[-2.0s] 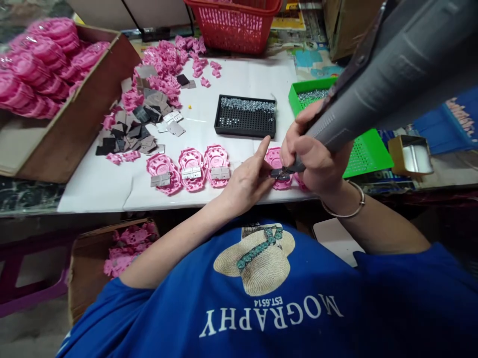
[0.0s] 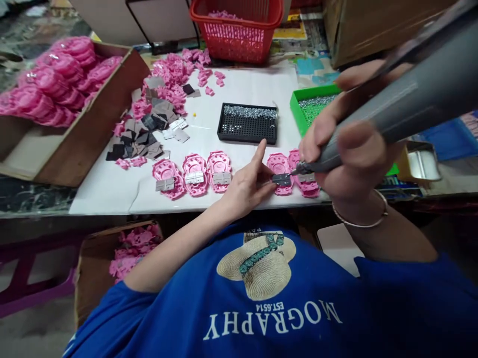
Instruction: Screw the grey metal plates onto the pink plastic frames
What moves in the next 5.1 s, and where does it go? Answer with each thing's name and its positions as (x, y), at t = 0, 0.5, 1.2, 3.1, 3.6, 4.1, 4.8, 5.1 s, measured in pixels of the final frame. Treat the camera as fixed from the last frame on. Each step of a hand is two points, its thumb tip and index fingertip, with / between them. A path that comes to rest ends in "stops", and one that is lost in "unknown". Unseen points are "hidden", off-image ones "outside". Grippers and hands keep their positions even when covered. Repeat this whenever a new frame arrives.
grey electric screwdriver: (403, 104) (336, 95) (427, 70) (422, 128) hidden hidden outside outside
pink frame with black plate: (279, 173) (280, 174) (280, 173) (302, 165) stops
pink frame with grey plate: (220, 171) (220, 171) (220, 171) (260, 172) (259, 171) (260, 172) (272, 172) (271, 172)
left hand: (273, 185)/(268, 138) (274, 184)/(270, 140) (279, 191)/(273, 142) (261, 186)/(266, 178) (253, 184)/(262, 178) (252, 184)/(263, 181) (262, 185)/(275, 182) (261, 185)/(274, 182)
right hand: (341, 128)/(355, 83) (279, 136)/(285, 105) (360, 91)/(360, 58) (422, 116)/(469, 72) unknown

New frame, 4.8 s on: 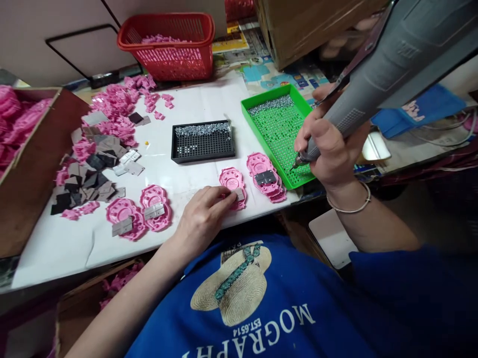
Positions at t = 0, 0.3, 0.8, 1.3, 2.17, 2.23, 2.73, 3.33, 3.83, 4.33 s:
grey electric screwdriver: (388, 70) (383, 73) (347, 100) (327, 119) (307, 132) (292, 136) (248, 118) (252, 116) (318, 95) (392, 72)
right hand: (311, 124)/(320, 95) (308, 128)/(316, 105) (302, 129)/(311, 98) (304, 130)/(314, 100) (311, 110)/(305, 69) (280, 116)/(284, 78) (214, 160)/(213, 124) (205, 171)/(213, 149) (259, 137)/(263, 90) (306, 128)/(316, 99)

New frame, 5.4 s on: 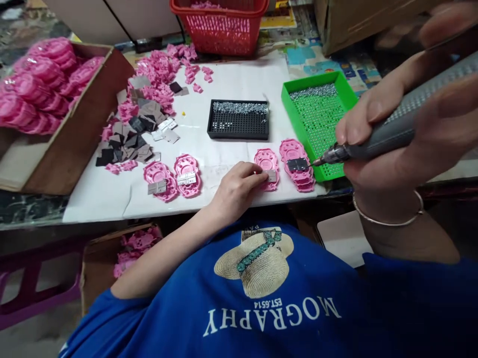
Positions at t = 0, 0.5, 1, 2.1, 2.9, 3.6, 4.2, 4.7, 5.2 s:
grey electric screwdriver: (411, 114) (324, 110) (327, 109) outside outside (364, 90) (320, 99) (319, 104) (339, 80)
left hand: (264, 183)/(270, 178) (262, 179)/(268, 169) (261, 178)/(267, 167) (263, 183)/(267, 180) (264, 183)/(267, 180) (260, 182)/(258, 145) (262, 181)/(261, 145) (263, 181)/(264, 152) (262, 182)/(263, 149)
right hand: (423, 83)/(418, 47) (283, 139)/(290, 115) (277, 149)/(282, 115) (384, 109)/(406, 76) (362, 113)/(375, 82) (315, 118)/(318, 68) (268, 146)/(269, 108) (265, 151)/(266, 113) (255, 153)/(256, 130)

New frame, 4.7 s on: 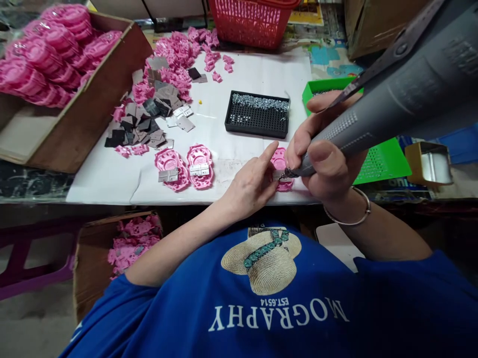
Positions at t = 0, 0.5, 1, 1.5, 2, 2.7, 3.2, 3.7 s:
grey electric screwdriver: (388, 101) (409, 79) outside outside outside (409, 68) (370, 75) (380, 56)
left hand: (279, 180)/(285, 150) (278, 181)/(285, 146) (274, 182)/(282, 139) (275, 183)/(283, 141) (274, 182)/(282, 140) (276, 181)/(277, 132) (275, 180)/(277, 133) (277, 178)/(279, 139)
right hand: (308, 147)/(314, 107) (293, 149)/(290, 125) (461, 88)/outside (419, 109)/(429, 87) (411, 116)/(424, 93) (307, 129)/(315, 93) (287, 130)/(301, 93) (275, 138)/(280, 117)

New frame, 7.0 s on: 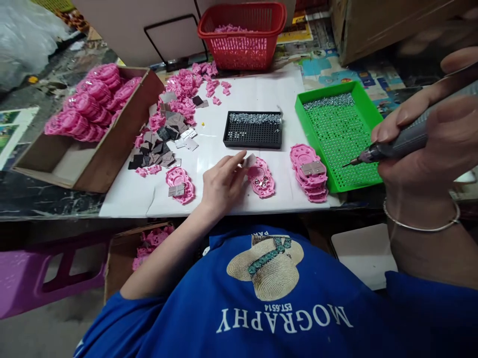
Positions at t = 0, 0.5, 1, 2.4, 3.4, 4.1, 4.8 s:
grey electric screwdriver: hidden hidden hidden (433, 111) (425, 121) (377, 108) outside
pink plastic frame: (261, 178) (270, 180) (272, 180) stops
silver-grey metal plate: (250, 161) (271, 182) (278, 188) (280, 188) (280, 188) (278, 188) (286, 187)
left hand: (246, 168)/(249, 152) (259, 186)/(271, 179) (261, 195)/(278, 189) (261, 195)/(279, 189) (267, 194)/(279, 189) stops

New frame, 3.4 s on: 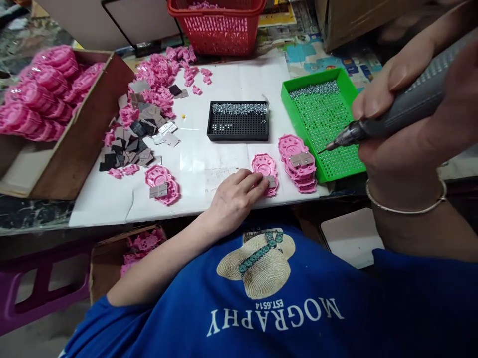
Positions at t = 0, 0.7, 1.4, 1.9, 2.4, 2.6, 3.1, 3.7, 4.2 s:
grey electric screwdriver: (415, 101) (368, 87) outside outside (398, 114) (355, 100) (340, 103) (341, 102) (350, 93)

